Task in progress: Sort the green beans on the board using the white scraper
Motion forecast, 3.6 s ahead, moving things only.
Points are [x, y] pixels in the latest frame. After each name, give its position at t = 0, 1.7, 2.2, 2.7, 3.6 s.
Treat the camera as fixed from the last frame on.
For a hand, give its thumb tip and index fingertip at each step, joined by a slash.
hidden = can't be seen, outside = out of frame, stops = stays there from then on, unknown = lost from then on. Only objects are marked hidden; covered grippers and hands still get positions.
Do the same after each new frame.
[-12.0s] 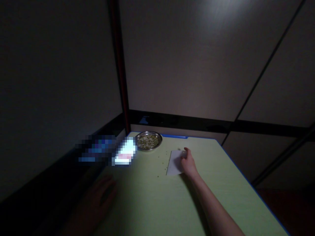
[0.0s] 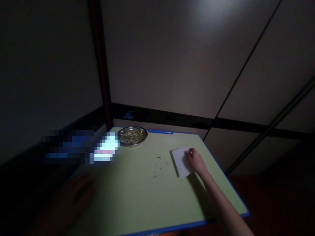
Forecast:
white scraper card: [183, 162] [190, 168] [200, 158] [199, 157] [186, 158]
right hand: [187, 152]/[188, 152] [195, 159]/[196, 158] [209, 155]/[209, 155] [207, 154]/[208, 153] [192, 152]/[192, 149]

